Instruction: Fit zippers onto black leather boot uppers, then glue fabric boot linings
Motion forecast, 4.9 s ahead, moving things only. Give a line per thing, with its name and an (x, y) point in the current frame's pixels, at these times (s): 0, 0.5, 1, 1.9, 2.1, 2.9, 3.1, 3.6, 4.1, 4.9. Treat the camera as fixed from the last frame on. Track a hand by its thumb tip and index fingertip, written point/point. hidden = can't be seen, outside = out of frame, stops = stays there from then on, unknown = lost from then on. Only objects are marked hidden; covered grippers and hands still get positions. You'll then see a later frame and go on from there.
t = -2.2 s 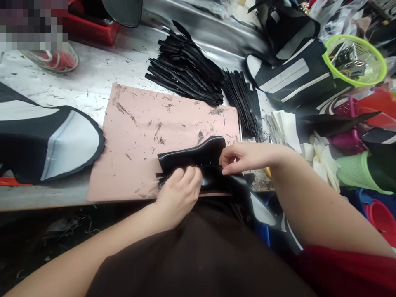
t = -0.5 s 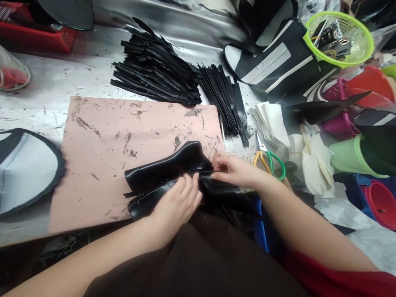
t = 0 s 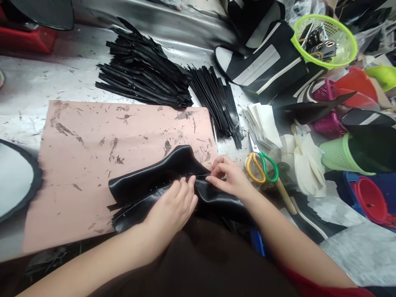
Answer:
black leather boot upper: (178, 180) (177, 180) (185, 182) (175, 182) (174, 182) (174, 182) (175, 182) (174, 181) (174, 180) (171, 202)
thin white marking pen: (214, 134) (214, 134) (215, 137) (168, 208) (165, 208) (162, 208) (163, 206) (169, 202) (171, 202) (208, 152)
left hand: (186, 204)/(190, 192) (188, 201)/(191, 192) (182, 208)/(188, 194) (151, 230)/(158, 208) (149, 230)/(158, 208) (149, 232)/(158, 209) (149, 232)/(159, 209) (150, 232)/(159, 209) (151, 231)/(159, 209) (128, 210)/(132, 198)
right hand: (208, 177)/(214, 180) (207, 174)/(218, 168) (214, 144)/(218, 139) (153, 202)/(158, 208) (152, 201)/(156, 206) (151, 203)/(157, 208) (153, 202)/(159, 209) (156, 197)/(162, 204) (158, 195)/(164, 204) (202, 155)/(202, 154)

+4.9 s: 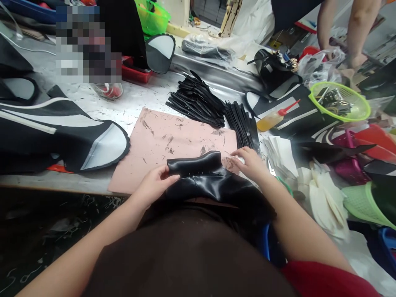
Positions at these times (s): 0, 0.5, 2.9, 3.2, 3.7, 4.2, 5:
black leather boot upper: (207, 179) (205, 189) (205, 173) (199, 171) (188, 165) (171, 154) (188, 188)
black leather strip: hidden hidden hidden hidden hidden (255, 146) (210, 162)
left hand: (183, 173)/(179, 171) (171, 188)/(182, 175) (165, 185)/(173, 176) (164, 178)/(163, 175) unknown
right hand: (229, 159)/(229, 159) (227, 173)/(232, 175) (235, 187)/(225, 184) (241, 150)/(241, 157) (259, 145)/(255, 147) (255, 141)/(260, 142) (202, 180)/(203, 177)

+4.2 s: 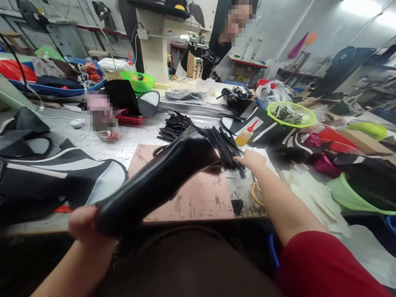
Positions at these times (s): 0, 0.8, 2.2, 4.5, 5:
black leather boot upper: (162, 177) (181, 205) (183, 204) hidden hidden
black leather strip: (238, 161) (195, 179) (193, 259) hidden hidden
left hand: (106, 196)/(139, 192) (167, 229)/(176, 222) (167, 219)/(175, 216) (160, 166)/(162, 168) (133, 85)/(137, 88)
right hand: (237, 157)/(242, 156) (190, 195)/(192, 193) (197, 213)/(201, 211) (209, 151)/(204, 146) unknown

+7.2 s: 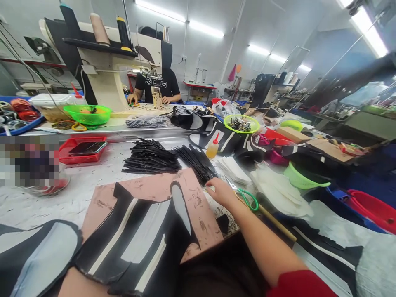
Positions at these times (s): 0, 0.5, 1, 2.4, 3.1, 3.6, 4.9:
black leather boot upper: hidden (150, 220) (150, 220) (150, 220) (150, 220) (150, 220) (152, 233)
black zipper: hidden hidden hidden hidden (178, 223) (178, 291) hidden
right hand: (207, 187)/(206, 186) (159, 158)/(157, 159) (164, 153)/(160, 152) unknown

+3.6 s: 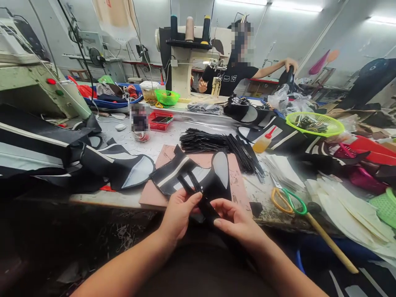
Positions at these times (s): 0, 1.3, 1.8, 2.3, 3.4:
black leather boot upper: (193, 175) (190, 181) (211, 113) (200, 152) (206, 144)
black zipper: (207, 210) (107, 239) (224, 171) (205, 189) (205, 189)
left hand: (205, 194)/(202, 191) (114, 218)/(112, 211) (202, 173)/(194, 168) (185, 178)/(181, 177) (199, 146)/(194, 146)
right hand: (212, 223)/(208, 211) (182, 152)/(182, 153) (234, 97)/(226, 103) (207, 149)/(214, 150) (220, 155)/(219, 156)

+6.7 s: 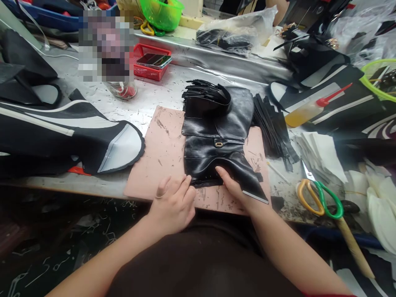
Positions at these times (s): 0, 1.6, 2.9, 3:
black zipper: (209, 182) (199, 188) (212, 186) (211, 186)
left hand: (193, 199)/(194, 190) (193, 204)/(189, 194) (193, 211)/(189, 198) (193, 209)/(188, 196)
right hand: (218, 169)/(224, 154) (208, 177)/(207, 170) unknown

